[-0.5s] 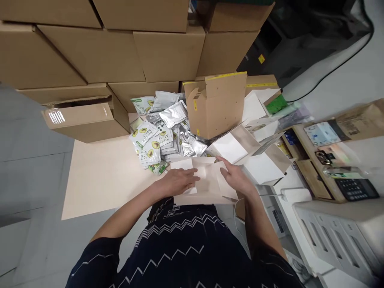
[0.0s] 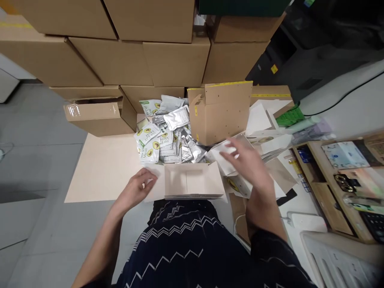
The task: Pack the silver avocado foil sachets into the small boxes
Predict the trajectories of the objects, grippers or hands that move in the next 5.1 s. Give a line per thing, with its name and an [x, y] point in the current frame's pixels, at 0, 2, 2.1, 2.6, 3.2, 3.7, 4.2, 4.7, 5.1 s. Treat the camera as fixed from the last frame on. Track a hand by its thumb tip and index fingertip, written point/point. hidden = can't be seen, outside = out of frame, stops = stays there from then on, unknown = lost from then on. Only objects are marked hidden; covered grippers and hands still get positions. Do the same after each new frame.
small white cardboard box: [191, 181] [125, 188] [128, 190] [137, 196] [132, 194] [135, 192] [136, 190] [136, 190] [136, 187]
silver avocado foil sachet: [162, 140] [162, 140] [162, 140] [162, 140] [162, 140] [163, 144] [146, 147] [129, 212] [133, 218]
right hand: [222, 151]/[222, 138] [147, 174]/[138, 172] [145, 177]/[144, 182] [168, 195]/[168, 203] [155, 191]/[159, 191] [157, 159]/[148, 158] [152, 159]/[142, 151] [140, 206]/[136, 208] [141, 215]/[145, 214]

